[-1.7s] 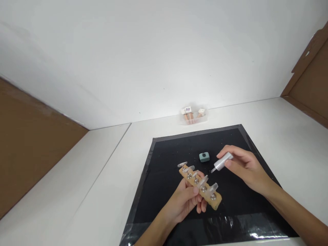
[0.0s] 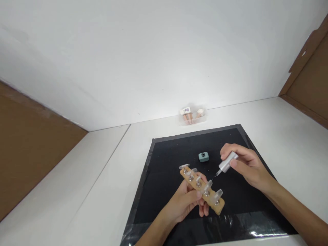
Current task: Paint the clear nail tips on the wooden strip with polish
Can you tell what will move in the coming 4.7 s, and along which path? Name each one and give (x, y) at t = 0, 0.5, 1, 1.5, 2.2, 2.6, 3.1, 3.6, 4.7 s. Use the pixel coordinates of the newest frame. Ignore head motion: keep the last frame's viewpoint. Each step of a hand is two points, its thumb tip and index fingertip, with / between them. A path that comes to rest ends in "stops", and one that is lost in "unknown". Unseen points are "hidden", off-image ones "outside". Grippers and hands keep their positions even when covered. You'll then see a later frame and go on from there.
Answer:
wooden strip with clear nail tips: (202, 190) (202, 187) (204, 195) (207, 199) (205, 197) (200, 194) (194, 189) (193, 190) (196, 188)
silver nail polish brush cap: (228, 163) (226, 148) (212, 152) (207, 154) (210, 151) (220, 146) (225, 181) (223, 179) (222, 179)
left hand: (202, 192)/(205, 185) (204, 194)/(204, 183) (209, 213)/(208, 188) (222, 220)/(213, 197) (218, 214)/(213, 195) (216, 211)/(211, 192) (212, 203)/(205, 187) (209, 204)/(204, 188) (214, 200)/(206, 188)
right hand: (229, 160)/(222, 163) (224, 145)/(222, 149) (212, 154)/(208, 152) (205, 155)/(203, 153) (208, 153)/(205, 152) (219, 146)/(216, 146) (228, 180)/(218, 183) (225, 177)/(217, 178) (221, 176)/(218, 180)

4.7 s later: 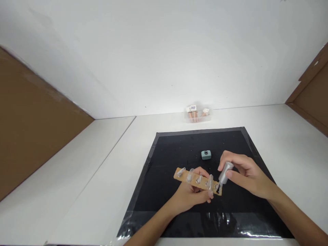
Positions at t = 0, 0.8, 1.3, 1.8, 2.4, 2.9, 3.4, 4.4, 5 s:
silver nail polish brush cap: (225, 174) (226, 169) (223, 175) (229, 166) (228, 166) (227, 166) (227, 169) (227, 168) (229, 166)
left hand: (215, 194)/(207, 183) (218, 194)/(209, 184) (218, 195)/(210, 183) (219, 196)/(209, 184) (219, 195)/(209, 183) (218, 193)/(208, 182) (218, 193)/(208, 182) (216, 191)/(207, 181) (211, 187)/(204, 179)
right hand: (225, 170)/(221, 175) (221, 166)/(223, 172) (219, 172)/(222, 177) (225, 162)/(227, 169) (223, 162)/(227, 169) (222, 164)/(225, 170) (222, 165)/(224, 171) (223, 166)/(222, 171) (227, 165)/(223, 166)

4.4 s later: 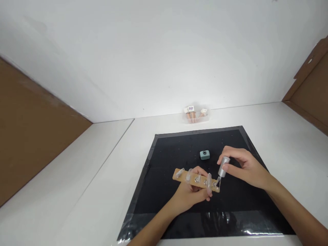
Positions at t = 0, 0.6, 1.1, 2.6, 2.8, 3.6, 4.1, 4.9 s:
silver nail polish brush cap: (224, 167) (226, 165) (228, 167) (232, 161) (228, 166) (227, 170) (228, 162) (226, 162)
left hand: (214, 191)/(205, 181) (209, 187)/(202, 179) (208, 186)/(202, 178) (206, 187)/(204, 178) (206, 188)/(204, 178) (208, 189)/(204, 179) (210, 190)/(205, 179) (216, 191)/(206, 181)
right hand: (219, 166)/(219, 170) (224, 164)/(220, 165) (225, 168)/(221, 167) (232, 161)/(225, 163) (227, 166)/(223, 165) (226, 169)/(222, 169) (224, 160)/(224, 166) (222, 158)/(227, 166)

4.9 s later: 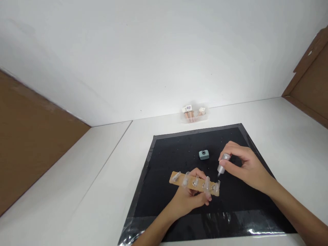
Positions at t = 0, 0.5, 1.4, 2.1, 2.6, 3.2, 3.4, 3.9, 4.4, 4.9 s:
wooden strip with clear nail tips: (195, 183) (194, 186) (195, 191) (195, 191) (195, 191) (195, 190) (195, 190) (194, 190) (193, 187) (192, 184)
silver nail polish brush cap: (223, 165) (225, 161) (224, 165) (222, 169) (224, 162) (223, 172) (222, 166) (224, 161) (226, 160) (226, 167)
left hand: (213, 195)/(204, 184) (212, 194)/(202, 184) (208, 194)/(205, 187) (209, 192)/(206, 186) (208, 192)/(205, 185) (208, 192)/(205, 187) (208, 191)/(205, 186) (209, 193)/(206, 186) (209, 192)/(204, 184) (215, 192)/(201, 183)
right hand: (218, 160)/(224, 169) (221, 157)/(226, 167) (218, 161)/(225, 169) (217, 166)/(226, 173) (218, 159)/(228, 167) (217, 168)/(226, 175) (216, 162)/(227, 170) (219, 158)/(228, 166) (221, 156)/(227, 166) (220, 163)/(224, 170)

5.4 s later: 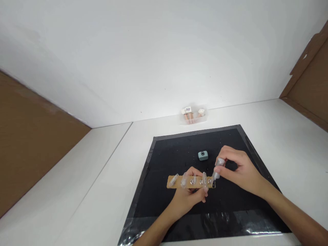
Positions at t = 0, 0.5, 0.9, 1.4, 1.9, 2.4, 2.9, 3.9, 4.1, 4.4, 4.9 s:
wooden strip with clear nail tips: (191, 182) (192, 184) (193, 185) (191, 182) (191, 179) (194, 180) (195, 181) (196, 184) (197, 186) (197, 186) (194, 182)
silver nail polish brush cap: (219, 169) (222, 159) (222, 162) (220, 170) (217, 168) (221, 159) (223, 163) (222, 167) (221, 163) (218, 172) (220, 164)
left hand: (212, 188)/(200, 182) (213, 192)/(201, 182) (212, 192)/(202, 184) (213, 190)/(200, 181) (207, 186)/(199, 180) (204, 190)/(201, 181) (200, 188)/(201, 179) (200, 193)/(202, 183) (202, 197)/(201, 186) (205, 199)/(203, 187) (207, 192)/(202, 183)
right hand: (214, 164)/(222, 172) (216, 156)/(225, 166) (216, 159)/(224, 168) (214, 166)/(221, 173) (213, 162)/(219, 171) (218, 155)/(222, 164) (219, 158)/(223, 168) (219, 162)/(221, 172) (217, 157)/(224, 168) (212, 165)/(221, 175) (214, 157)/(223, 168)

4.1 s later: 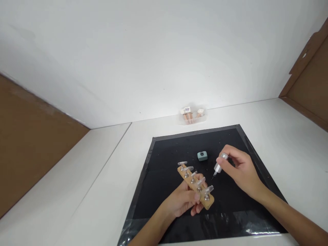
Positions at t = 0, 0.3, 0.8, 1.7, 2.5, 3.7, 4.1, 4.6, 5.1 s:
wooden strip with clear nail tips: (196, 187) (196, 187) (193, 183) (193, 185) (190, 190) stops
silver nail polish brush cap: (220, 163) (217, 172) (219, 164) (219, 161) (218, 164) (217, 168) (218, 165) (220, 162) (218, 172)
left hand: (200, 199)/(201, 186) (204, 200)/(202, 188) (206, 193)/(201, 184) (212, 195)/(200, 186) (209, 194)/(199, 186) stops
right hand: (216, 157)/(223, 169) (211, 165)/(220, 176) (213, 158)/(222, 169) (216, 156)/(225, 166) (214, 158)/(223, 167) (213, 165)/(220, 172) (214, 162)/(221, 169) (215, 161)/(221, 168) (212, 170)/(222, 175)

